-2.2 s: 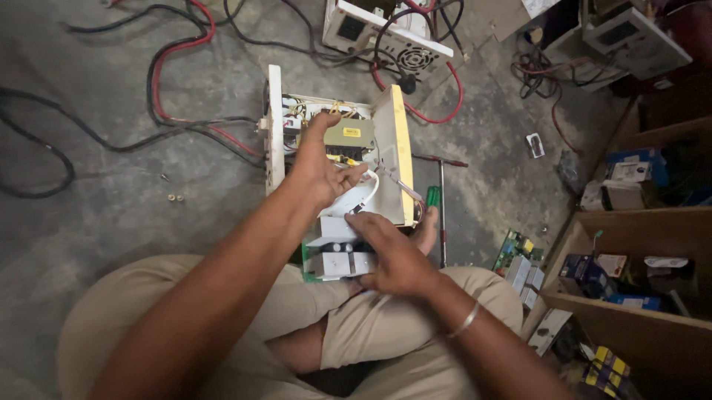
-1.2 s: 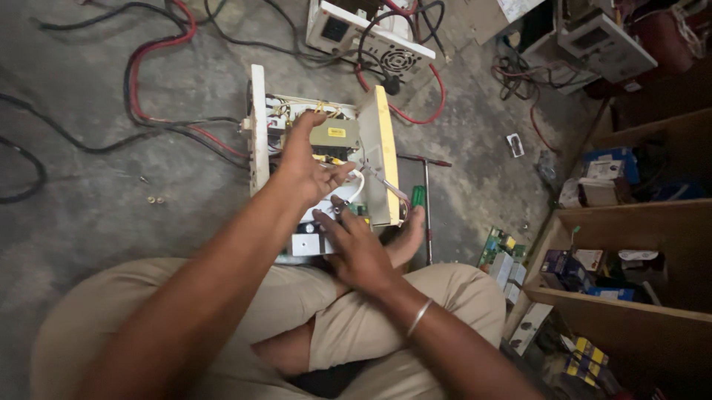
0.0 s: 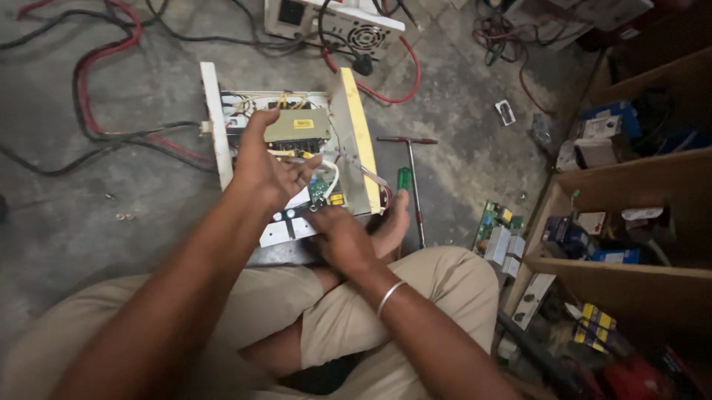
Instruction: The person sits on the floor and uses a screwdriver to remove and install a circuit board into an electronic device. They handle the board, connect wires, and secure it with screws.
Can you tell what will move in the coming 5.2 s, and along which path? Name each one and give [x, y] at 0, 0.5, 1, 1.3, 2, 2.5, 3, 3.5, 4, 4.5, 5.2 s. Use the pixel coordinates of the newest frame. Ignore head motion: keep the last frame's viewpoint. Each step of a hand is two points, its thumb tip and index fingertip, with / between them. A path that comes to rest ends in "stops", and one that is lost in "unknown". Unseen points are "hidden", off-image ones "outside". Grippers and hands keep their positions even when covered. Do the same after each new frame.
green circuit board with silver heatsinks: [300, 208] [305, 206] [306, 199] [304, 200] [307, 199] [308, 199] [299, 213] [282, 194] stops
open white inverter case with yellow panel: [295, 153] [295, 153] [295, 153] [295, 153] [295, 153] [295, 153] [295, 153] [273, 153] stops
left hand: [275, 112]/[303, 125] [276, 113]/[300, 127] [266, 106]/[300, 124] [266, 106]/[298, 122] [259, 113]/[296, 125] [268, 117]/[300, 126] [297, 143]/[311, 154] [240, 245]/[234, 212] [252, 241]/[248, 210] stops
right hand: [322, 236]/[304, 214] [325, 235]/[309, 212] [333, 229]/[318, 212] [323, 233]/[313, 214] [321, 234]/[307, 212] [319, 228]/[303, 208] [314, 230]/[323, 209] [379, 186]/[379, 170] [365, 194]/[364, 177] [364, 195]/[362, 185] [387, 186]/[387, 172]

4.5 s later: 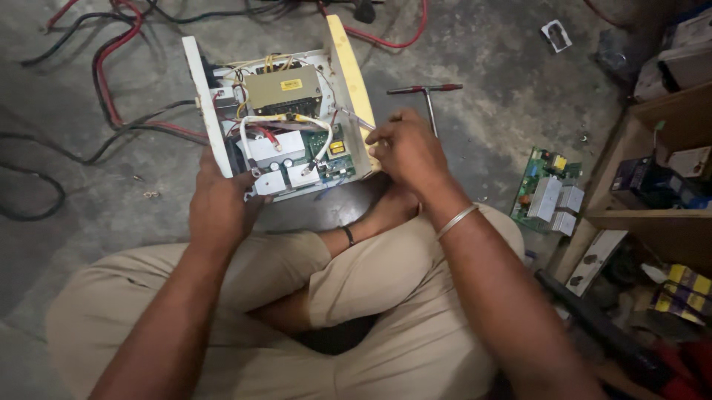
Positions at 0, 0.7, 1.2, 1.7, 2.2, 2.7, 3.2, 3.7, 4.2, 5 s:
right hand: [374, 150]/[372, 139] [398, 138]/[398, 121] [398, 136]/[399, 122] [409, 127]/[411, 116] [440, 113]/[442, 100] [451, 107]/[453, 96] [452, 107]/[454, 95] [451, 102]/[453, 91] [494, 146]/[498, 148] [474, 158]/[477, 154]

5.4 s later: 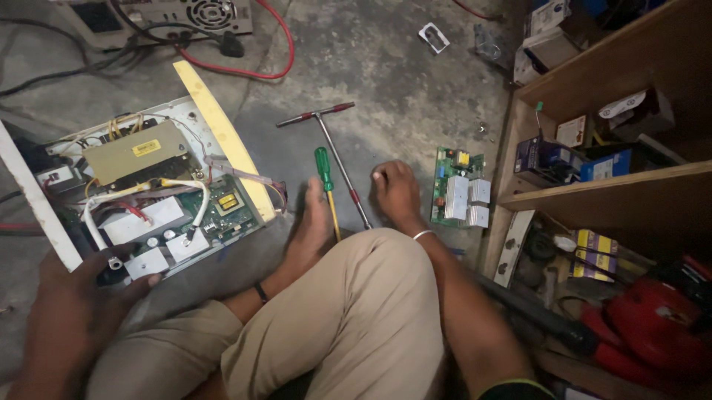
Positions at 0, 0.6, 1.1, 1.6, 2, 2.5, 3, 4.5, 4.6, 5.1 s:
open white inverter case with yellow panel: [147, 186] [167, 181] [161, 165] stops
left hand: [153, 282]/[123, 252] [168, 289]/[133, 253] [255, 293]/[234, 280] [250, 323]/[228, 327] [261, 314]/[243, 308] [341, 259]/[322, 255] [360, 252]/[344, 250] [360, 255]/[345, 253] [360, 255]/[345, 253] [320, 260]/[316, 260]
right hand: [377, 175]/[380, 175] [309, 214]/[312, 212] [332, 208]/[336, 199] [433, 90]/[429, 80] [399, 162]/[398, 157] [396, 163]/[396, 162] [502, 105]/[502, 100] [489, 94]/[491, 92] [489, 94]/[490, 93] [485, 82]/[487, 81]

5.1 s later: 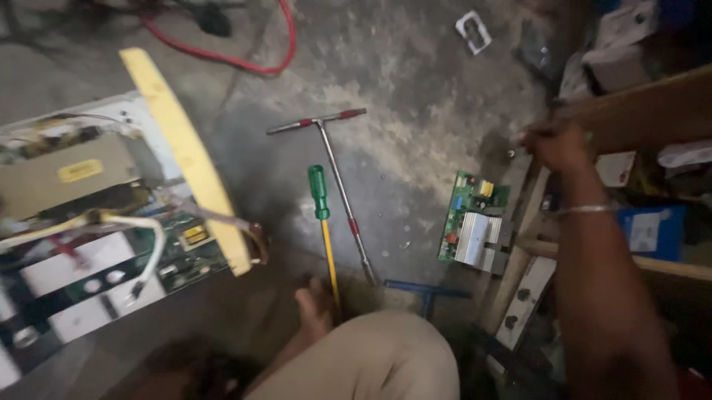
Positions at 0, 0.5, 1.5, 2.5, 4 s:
open white inverter case with yellow panel: [95, 218] [95, 218] [95, 218] [95, 218] [141, 200]
left hand: [300, 338]/[295, 329] [248, 322]/[275, 336] [232, 331]/[241, 326] [202, 313]/[208, 301] [201, 310]/[208, 299]
right hand: [520, 138]/[522, 136] outside [231, 334]/[228, 327] [248, 272]/[253, 266] [228, 277]/[235, 259]

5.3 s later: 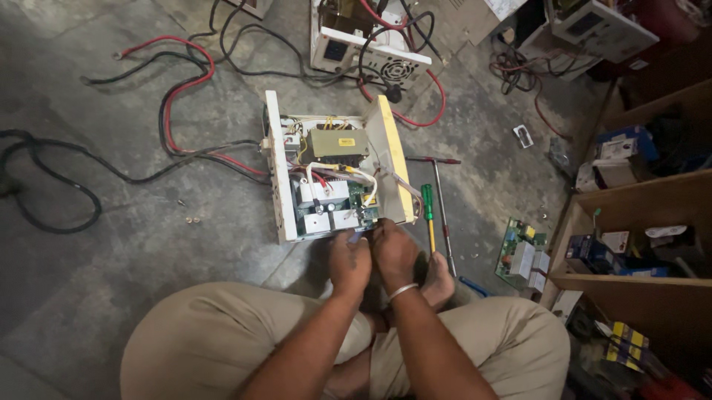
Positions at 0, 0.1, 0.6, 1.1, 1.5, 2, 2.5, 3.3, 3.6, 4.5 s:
green-handled screwdriver with yellow shaft: [429, 217] [429, 217] [429, 217] [429, 217] [429, 217] [429, 217] [429, 217] [427, 216] [478, 182] [475, 232]
left hand: [363, 239]/[355, 232] [363, 239]/[354, 232] [362, 240]/[359, 235] [364, 241]/[360, 234] [364, 240]/[359, 233] [361, 239]/[352, 231] [361, 240]/[354, 234] [377, 257]/[373, 251] [382, 254]/[377, 243] [387, 246]/[377, 224]
right hand: [380, 227]/[384, 227] [380, 226]/[385, 228] [380, 227]/[386, 229] [379, 228]/[386, 233] [377, 230]/[384, 232] [382, 229]/[386, 232] [377, 232]/[386, 232] [423, 242]/[431, 237] [467, 206]/[475, 199] [447, 232]/[446, 225]

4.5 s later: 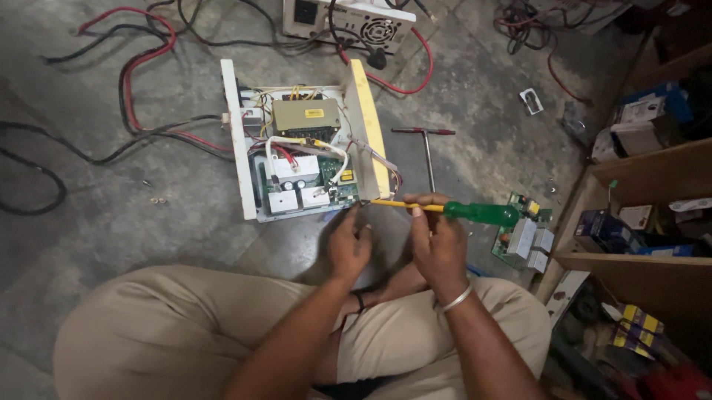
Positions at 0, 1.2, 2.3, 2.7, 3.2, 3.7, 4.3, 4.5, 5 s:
green-handled screwdriver with yellow shaft: [447, 209] [443, 207] [422, 191] [418, 187] [415, 180] [406, 185] [403, 162] [409, 171] [406, 170]
left hand: [368, 225]/[357, 202] [369, 226]/[358, 201] [371, 226]/[358, 202] [371, 226]/[359, 201] [366, 226]/[360, 212] [373, 205]/[370, 185] [380, 187]/[379, 176] [384, 190]/[373, 186] [363, 203]/[360, 180]
right hand: [418, 210]/[416, 203] [413, 208]/[412, 199] [392, 196]/[397, 183] [386, 193]/[387, 183] [387, 183]/[396, 176] [375, 182]/[393, 186] [386, 178]/[392, 167] [385, 178]/[400, 170] [384, 180]/[394, 172]

